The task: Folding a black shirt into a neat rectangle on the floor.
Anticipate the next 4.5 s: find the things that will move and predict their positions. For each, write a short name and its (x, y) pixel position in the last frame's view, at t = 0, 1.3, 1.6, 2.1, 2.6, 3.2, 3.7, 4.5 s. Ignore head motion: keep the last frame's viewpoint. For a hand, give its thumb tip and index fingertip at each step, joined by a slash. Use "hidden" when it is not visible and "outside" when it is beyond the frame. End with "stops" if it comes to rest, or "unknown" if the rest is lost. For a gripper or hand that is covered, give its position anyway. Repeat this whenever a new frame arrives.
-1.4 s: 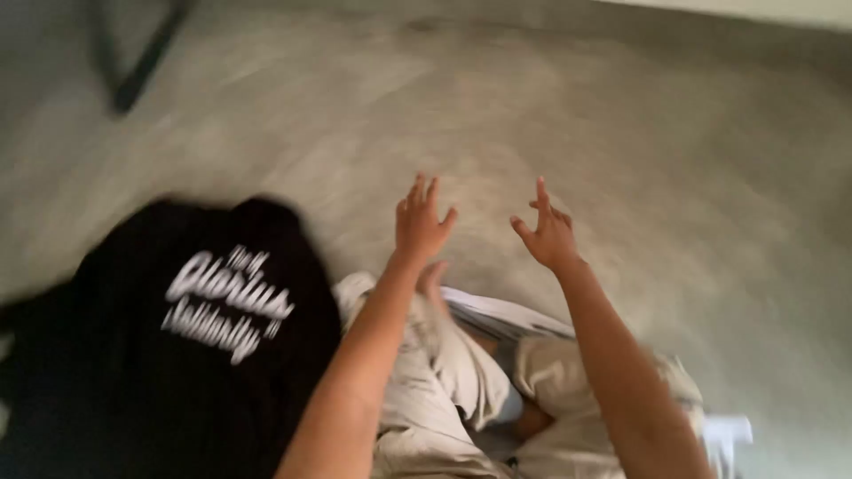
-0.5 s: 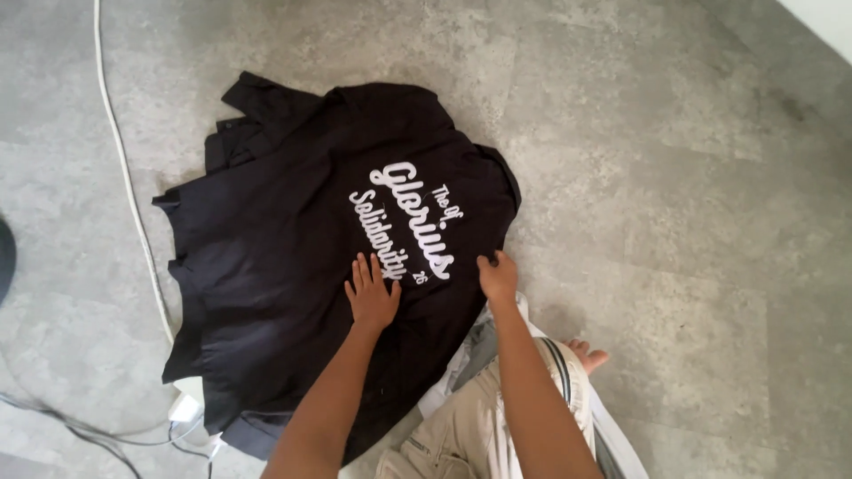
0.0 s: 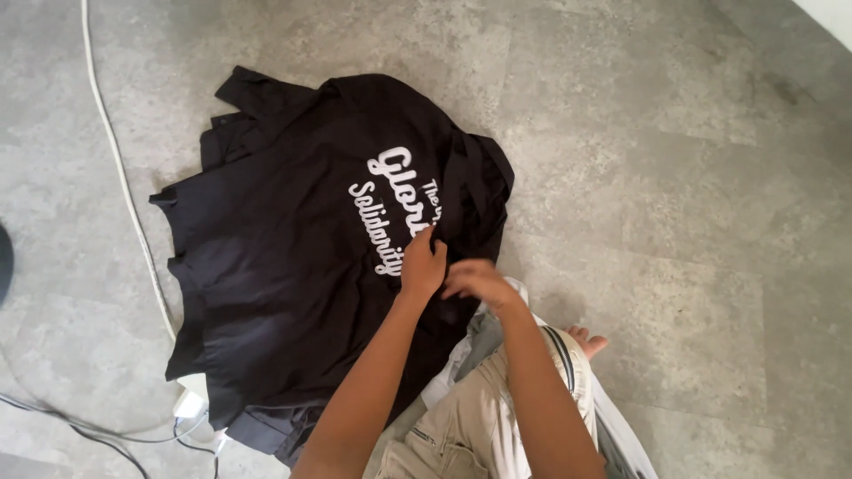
black long-sleeved shirt with white lettering: (339, 246) (330, 300) (333, 298) (531, 263) outside outside outside outside
left hand: (438, 240)/(434, 227) (424, 357)/(433, 350) (380, 350)/(410, 337) (631, 235)/(599, 244) (798, 439)/(765, 425) (691, 391)/(699, 332) (751, 470)/(726, 446) (739, 381)/(714, 362)
right hand: (445, 286)/(442, 274) (457, 247)/(467, 238) (451, 266)/(447, 269) (738, 282)/(738, 276) outside (758, 463)/(735, 446) (656, 345)/(677, 302) outside

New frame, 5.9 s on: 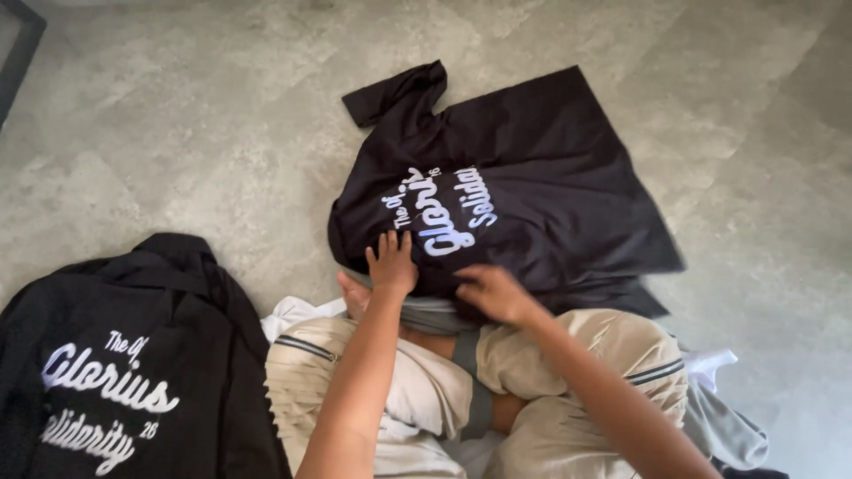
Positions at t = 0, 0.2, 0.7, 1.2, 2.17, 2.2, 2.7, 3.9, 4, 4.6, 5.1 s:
black long-sleeved shirt with white lettering: (506, 200) (489, 210) (488, 212) (488, 177) (495, 151) (498, 150) (501, 149) (501, 151) (498, 149) (490, 150) (484, 160)
left hand: (413, 263)/(405, 232) (413, 243)/(390, 239) (405, 253)/(382, 239) (418, 217)/(391, 188) (387, 227)/(375, 236) (388, 229)/(378, 239) (396, 252)/(393, 251) (363, 223)/(371, 230) (362, 223)/(363, 224) (370, 211)/(351, 189) (424, 262)/(413, 239)
right hand: (461, 288)/(456, 275) (440, 326)/(421, 302) (544, 265)/(559, 239) (517, 216)/(546, 197) (452, 287)/(464, 288) (452, 284)/(462, 285) (460, 296)/(462, 281) (553, 243)/(554, 237) (553, 243)/(552, 237) (532, 255)/(532, 254) (544, 262)/(541, 259)

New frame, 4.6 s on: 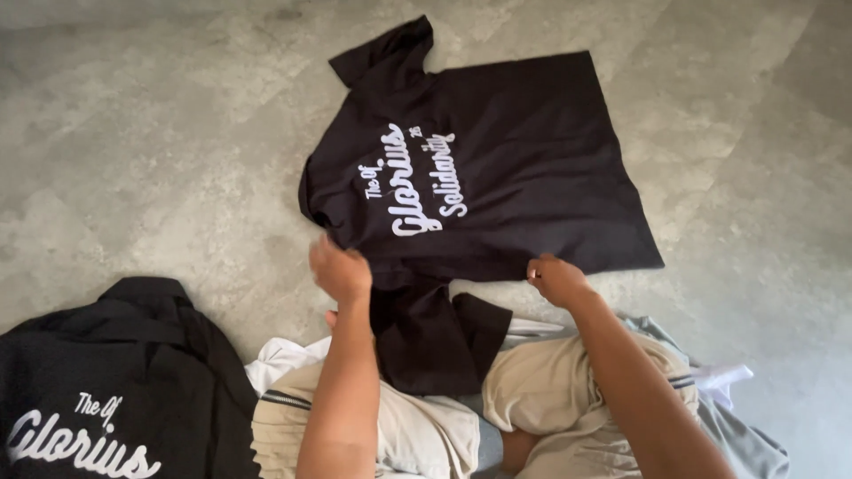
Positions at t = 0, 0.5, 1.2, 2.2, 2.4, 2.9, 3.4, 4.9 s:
black long-sleeved shirt with white lettering: (479, 173) (474, 181) (470, 198) (466, 198) (468, 189) (465, 186) (474, 186) (471, 181)
left hand: (355, 247)/(332, 226) (417, 296)/(404, 271) (390, 292)/(382, 286) (394, 288)/(385, 308) (393, 274)/(391, 285) (380, 250)/(388, 283) (385, 264)/(368, 276) (383, 253)/(372, 253)
right hand: (531, 279)/(531, 277) (543, 283)/(540, 279) (446, 368)/(435, 353) (456, 425)/(450, 382) (485, 323)/(483, 292) (405, 315)/(422, 310) (438, 258)/(452, 239) (458, 219)/(463, 213)

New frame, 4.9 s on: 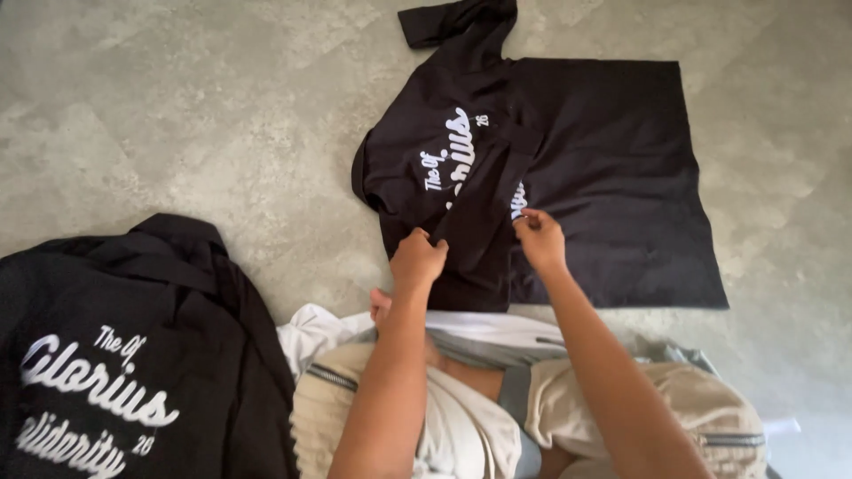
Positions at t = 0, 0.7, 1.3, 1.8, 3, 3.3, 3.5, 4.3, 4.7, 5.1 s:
left hand: (442, 244)/(426, 241) (423, 205)/(415, 207) (428, 275)/(398, 268) (420, 264)/(406, 252) (487, 303)/(490, 290) (512, 280)/(510, 256) (460, 266)/(453, 247) (469, 262)/(425, 238) stops
right hand: (519, 220)/(523, 214) (513, 110)/(527, 104) (488, 293)/(507, 263) (520, 317)/(520, 314) (712, 305)/(712, 305) (645, 276)/(642, 275) (550, 326)/(546, 294) (510, 201)/(510, 202) (479, 138)/(484, 137) (491, 119)/(492, 120)

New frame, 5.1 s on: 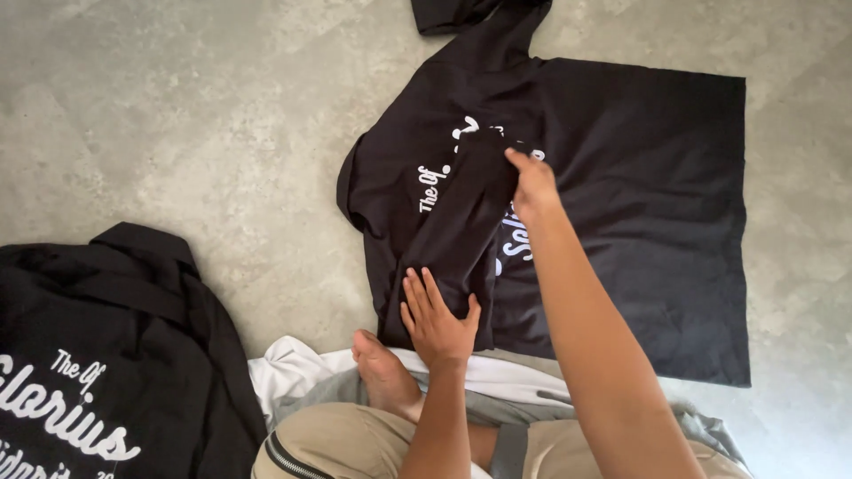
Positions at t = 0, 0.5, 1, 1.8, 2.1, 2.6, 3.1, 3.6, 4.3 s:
black long-sleeved shirt with white lettering: (552, 213) (550, 212) (562, 217) (567, 222) (550, 220) (555, 211) (551, 218) (556, 224) (562, 222)
left hand: (471, 300)/(424, 270) (472, 301)/(425, 271) (474, 313)/(430, 291) (496, 374)/(484, 308) (470, 346)/(454, 301) (443, 313)/(437, 289) (432, 313)/(431, 292) (456, 337)/(473, 316) (450, 335)/(452, 321)
right hand: (510, 138)/(512, 137) (602, 171)/(562, 143) (580, 276)/(582, 272) (651, 358)/(663, 339) (637, 335)/(646, 320) (651, 326)/(658, 317) (658, 328)/(662, 322) (660, 351)/(667, 341) (651, 366)/(672, 346)

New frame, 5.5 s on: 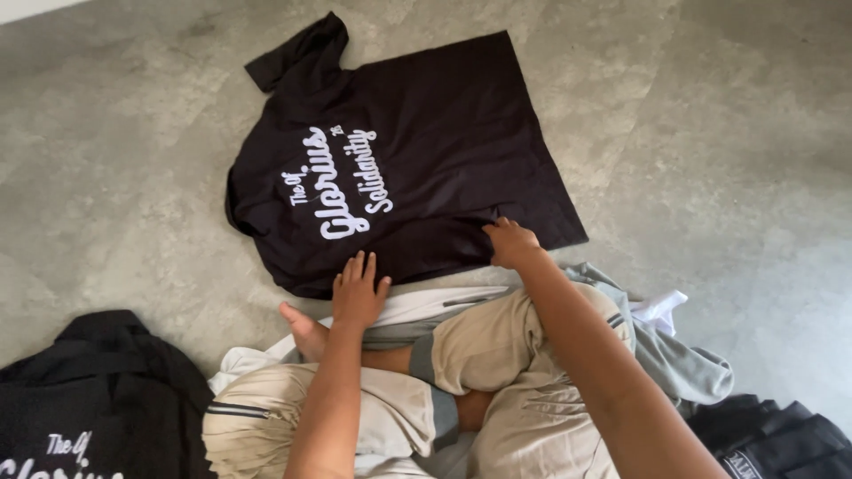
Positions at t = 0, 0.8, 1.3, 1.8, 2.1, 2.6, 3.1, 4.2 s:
left hand: (392, 278)/(374, 257) (389, 294)/(389, 266) (381, 281)/(378, 265) (364, 267)/(360, 261) (360, 245)/(357, 239) (375, 209)/(360, 220) stops
right hand: (495, 264)/(488, 230) (512, 247)/(503, 233) (508, 240)/(501, 232) (506, 228)/(505, 216) (509, 207)/(514, 206) (518, 178)/(528, 163) (490, 205)/(495, 172) (469, 182)/(478, 148)

